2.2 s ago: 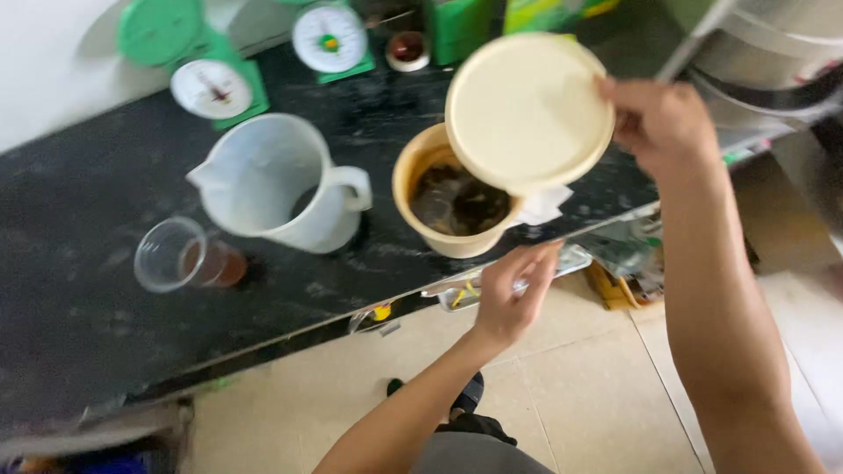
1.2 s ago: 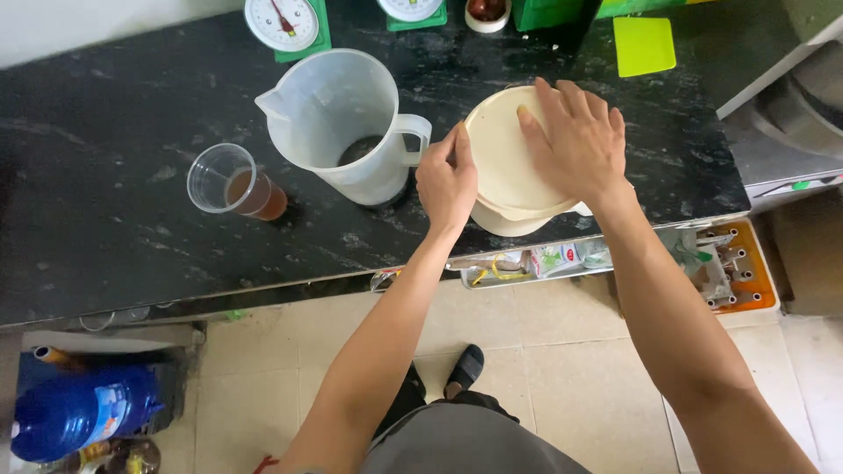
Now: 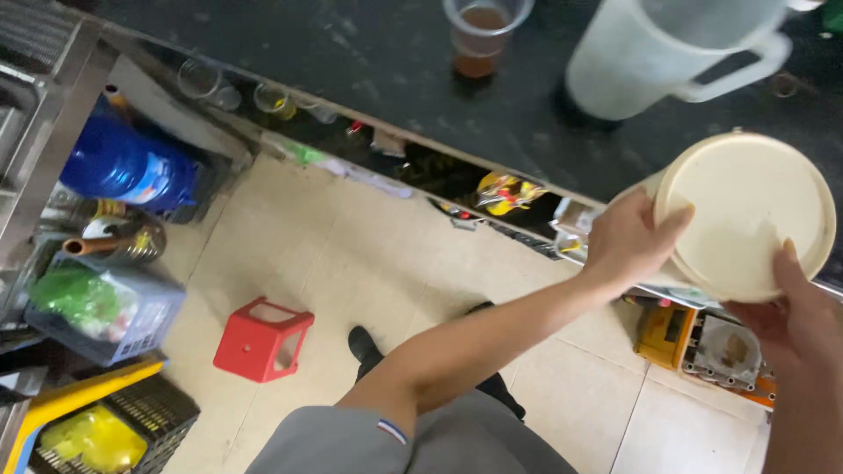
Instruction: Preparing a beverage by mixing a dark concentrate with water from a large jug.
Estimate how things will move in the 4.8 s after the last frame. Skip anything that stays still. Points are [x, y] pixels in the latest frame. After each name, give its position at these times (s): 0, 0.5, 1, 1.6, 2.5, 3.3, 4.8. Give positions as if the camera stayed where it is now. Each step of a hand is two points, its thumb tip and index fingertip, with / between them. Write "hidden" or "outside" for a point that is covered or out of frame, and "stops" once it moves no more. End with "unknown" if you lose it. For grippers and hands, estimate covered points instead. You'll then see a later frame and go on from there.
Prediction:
cream round lid: [746, 215] [395, 266] [376, 217] [380, 171] [377, 157] stops
cream plastic container: [698, 226] [389, 271] [368, 223] [366, 174] [378, 162] stops
crumpled white tissue: outside outside outside hidden hidden [406, 376] [778, 119]
left hand: [691, 213]/[674, 205] [344, 276]/[351, 275] [328, 277]/[337, 278] [360, 254]/[365, 258] [364, 253]/[370, 260] [391, 312]/[398, 311] [493, 293]/[503, 280]
right hand: [784, 253]/[763, 253] [441, 278]/[445, 275] [386, 224]/[393, 224] [386, 174]/[387, 172] [393, 166]/[400, 165] [410, 362]/[409, 365] [788, 186]/[814, 178]

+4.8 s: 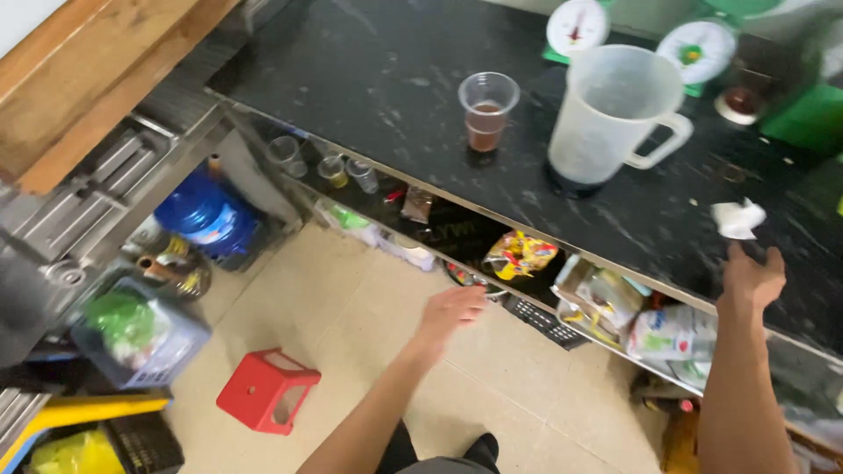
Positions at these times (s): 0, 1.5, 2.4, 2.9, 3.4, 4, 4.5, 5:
large blue water jug: [208, 217] [208, 217] [219, 222] [227, 215] [291, 255] [357, 237] [441, 123] [458, 93]
red-and-white plastic cap seal: hidden hidden hidden hidden [221, 227] [236, 108] outside outside
left hand: [471, 297]/[483, 294] [203, 201]/[220, 203] [249, 290]/[258, 289] [250, 287]/[259, 286] [276, 320]/[271, 323] [220, 228]/[221, 224] [267, 98]/[275, 86] outside

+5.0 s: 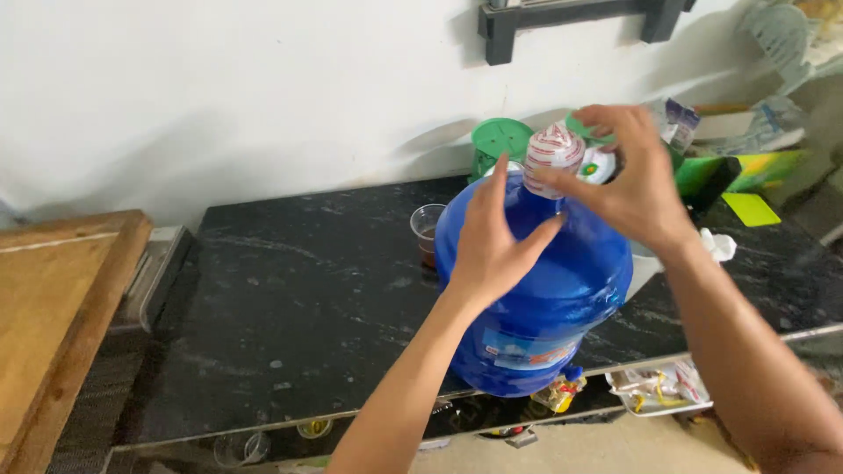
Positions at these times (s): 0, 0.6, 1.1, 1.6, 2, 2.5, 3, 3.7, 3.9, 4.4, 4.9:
large blue water jug: [529, 279] [472, 260] [469, 265] [470, 265] [484, 266] [506, 267] [550, 241] [573, 242] [570, 231] [528, 243] [594, 243]
red-and-white plastic cap seal: [555, 158] [546, 163] [546, 164] [541, 163] [545, 163] [551, 167] [550, 165] [544, 170] [535, 167] [564, 193] [795, 328]
left hand: [554, 218]/[500, 154] [568, 190]/[534, 148] [566, 191]/[532, 146] [565, 191]/[534, 148] [570, 193]/[536, 149] [572, 196]/[539, 153] [582, 189]/[554, 158] [582, 194]/[542, 140] [577, 191]/[495, 118] [570, 209]/[520, 138] [588, 203]/[564, 167]
right hand: [539, 189]/[567, 121] [531, 167]/[575, 146] [540, 179]/[567, 139] [555, 172]/[570, 156] [569, 167]/[580, 174] [580, 153]/[602, 175] [610, 146]/[613, 161] [581, 125]/[573, 160] [518, 102]/[513, 131] [561, 231]/[551, 242] [810, 301]/[780, 302]

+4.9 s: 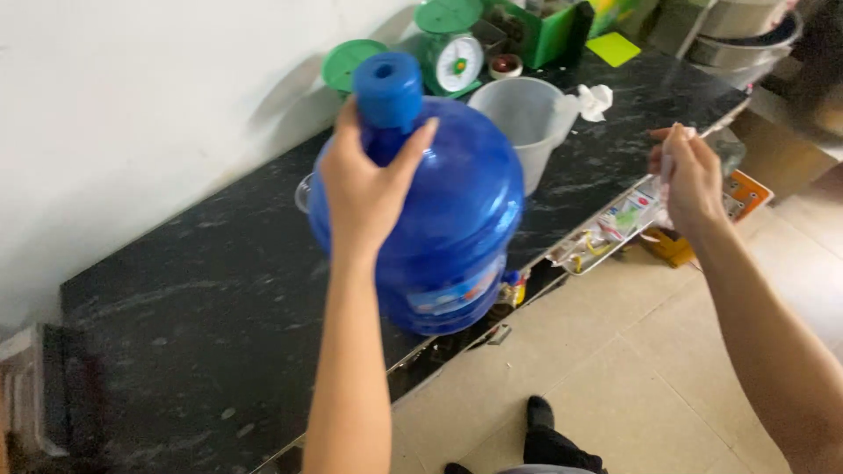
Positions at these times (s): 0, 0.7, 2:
large blue water jug: [424, 211] [470, 164] [439, 204]
red-and-white plastic cap seal: [672, 161] [608, 95] [608, 95]
left hand: [434, 130]/[395, 94] [420, 124]/[388, 96] [435, 131]/[407, 118]
right hand: [677, 130]/[654, 140] [607, 87]/[610, 57] [522, 264]/[496, 284]

